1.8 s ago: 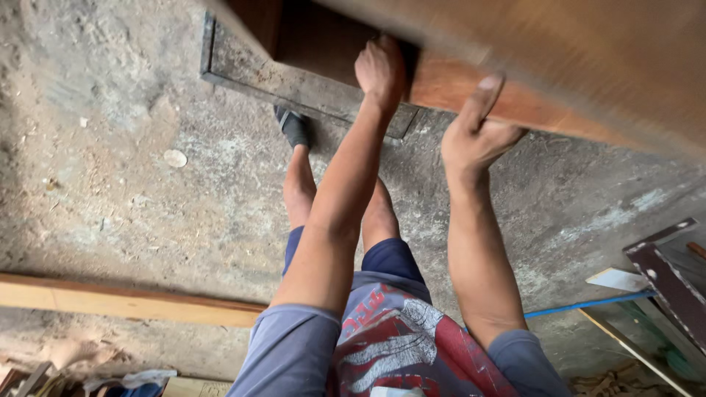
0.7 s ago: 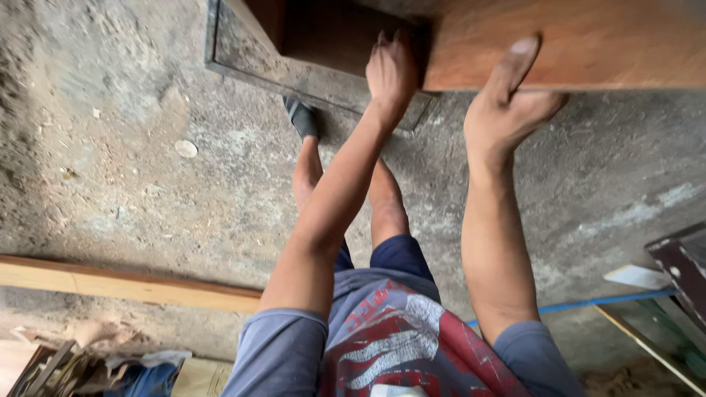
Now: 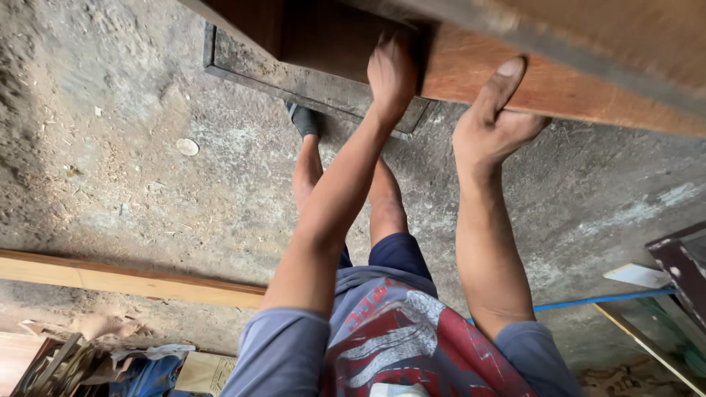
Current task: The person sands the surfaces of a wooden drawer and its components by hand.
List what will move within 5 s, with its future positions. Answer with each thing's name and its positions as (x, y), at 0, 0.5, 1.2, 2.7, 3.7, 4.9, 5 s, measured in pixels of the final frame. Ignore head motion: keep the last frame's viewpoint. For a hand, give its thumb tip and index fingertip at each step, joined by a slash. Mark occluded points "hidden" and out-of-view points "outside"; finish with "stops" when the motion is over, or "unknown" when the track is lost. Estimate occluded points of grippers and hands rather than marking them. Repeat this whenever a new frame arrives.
small reddish-brown sandpaper piece: hidden hidden hidden (231, 389) outside outside outside
left hand: (402, 45)/(409, 35) (395, 53)/(394, 48) (395, 52)/(398, 36) outside/(220, 359) outside outside outside
right hand: (514, 68)/(502, 73) (501, 94)/(493, 114) (502, 82)/(487, 98) (307, 383)/(325, 356) outside outside outside

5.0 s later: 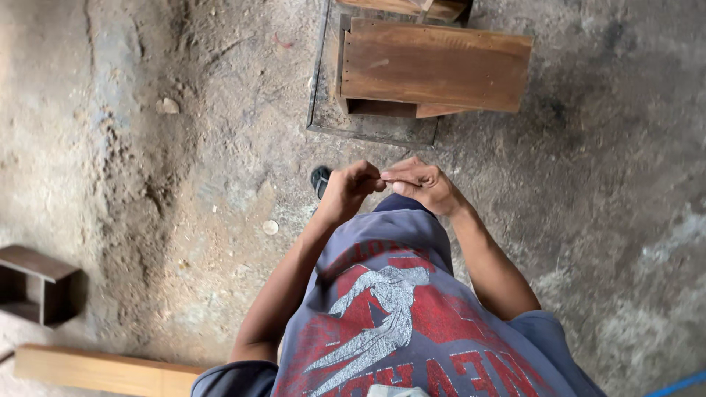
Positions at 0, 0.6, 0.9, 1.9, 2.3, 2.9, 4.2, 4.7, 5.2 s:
small reddish-brown sandpaper piece: (382, 180) (391, 171) (411, 133) hidden hidden hidden hidden (406, 113) (413, 101)
left hand: (378, 182)/(375, 179) (356, 106)/(318, 52) (356, 64)/(333, 26) (354, 58)/(349, 39) (360, 57)/(332, 7) (362, 55)/(335, 15) (351, 61)/(334, 23) (354, 62)/(331, 22) (356, 51)/(341, 21)
right hand: (397, 185)/(385, 176) (391, 171)/(387, 167) (408, 139)/(404, 135) (378, 102)/(383, 99) (392, 96)/(403, 98) (387, 103)/(391, 102) (394, 112)/(395, 108) (403, 106)/(404, 99) (408, 109)/(410, 110)

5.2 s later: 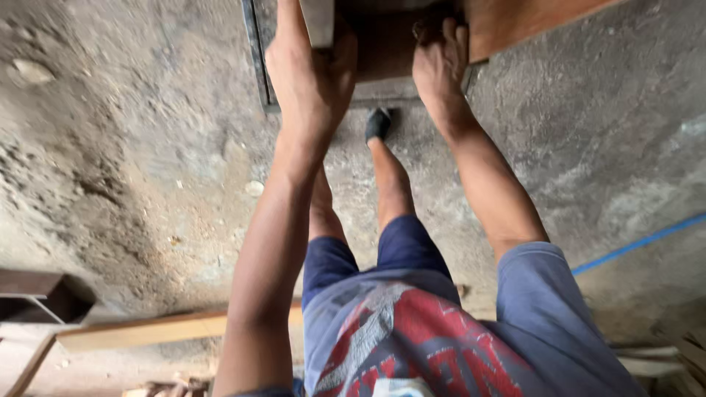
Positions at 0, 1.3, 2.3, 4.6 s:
small reddish-brown sandpaper piece: (432, 28) hidden (417, 46) hidden
left hand: (341, 39)/outside (353, 65)/(309, 22) (347, 70)/(290, 6) unknown
right hand: (425, 47)/(427, 45) (355, 81)/(361, 72) (388, 68)/(386, 60) (352, 70)/(357, 66)

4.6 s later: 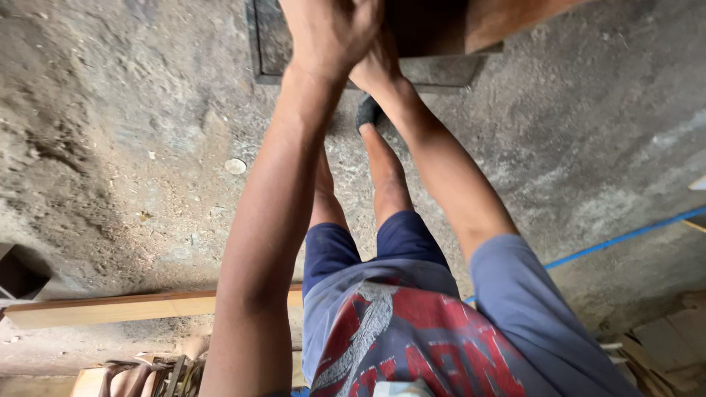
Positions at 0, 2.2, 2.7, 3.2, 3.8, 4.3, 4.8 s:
small reddish-brown sandpaper piece: hidden hidden hidden hidden (550, 72) (496, 109) (417, 111)
right hand: (356, 39)/(362, 36) (381, 70)/(378, 53) (365, 46)/(363, 46) (384, 15)/(386, 5) (554, 69)/(555, 41) (522, 100)/(500, 98) (418, 112)/(406, 112)

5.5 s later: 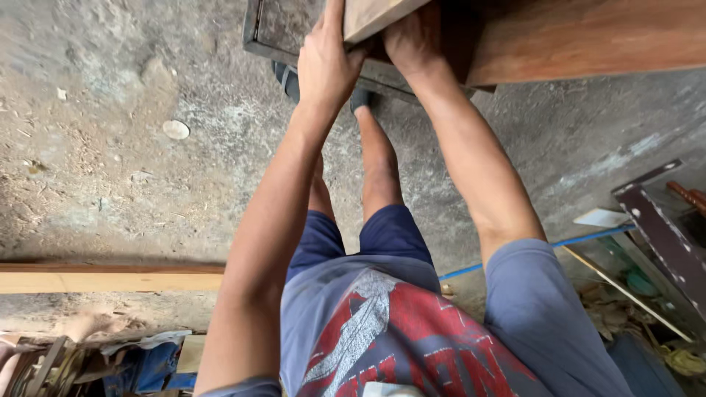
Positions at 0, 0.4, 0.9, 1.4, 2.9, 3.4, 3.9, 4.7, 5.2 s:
small reddish-brown sandpaper piece: hidden hidden (459, 2) (454, 54) hidden hidden hidden (405, 107) hidden
left hand: (355, 37)/outside (352, 42)/outside (350, 32)/outside (348, 46)/outside (363, 46)/(347, 18) (361, 42)/(343, 25) (363, 49)/(352, 37) (389, 100)/(374, 109) (357, 44)/(349, 28)
right hand: (390, 2)/outside (406, 12)/(398, 1) (442, 14)/outside (451, 60)/(452, 56) unknown

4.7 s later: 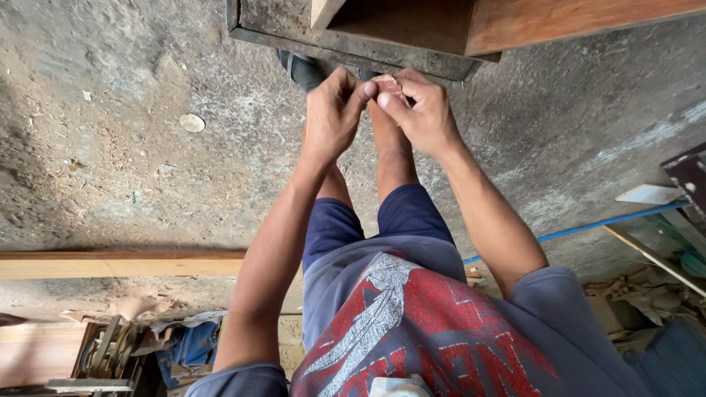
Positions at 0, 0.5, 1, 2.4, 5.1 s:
left hand: (370, 81)/(356, 91) (338, 24)/(326, 6) (335, 31)/(324, 6) (334, 38)/outside (356, 11)/(346, 3)

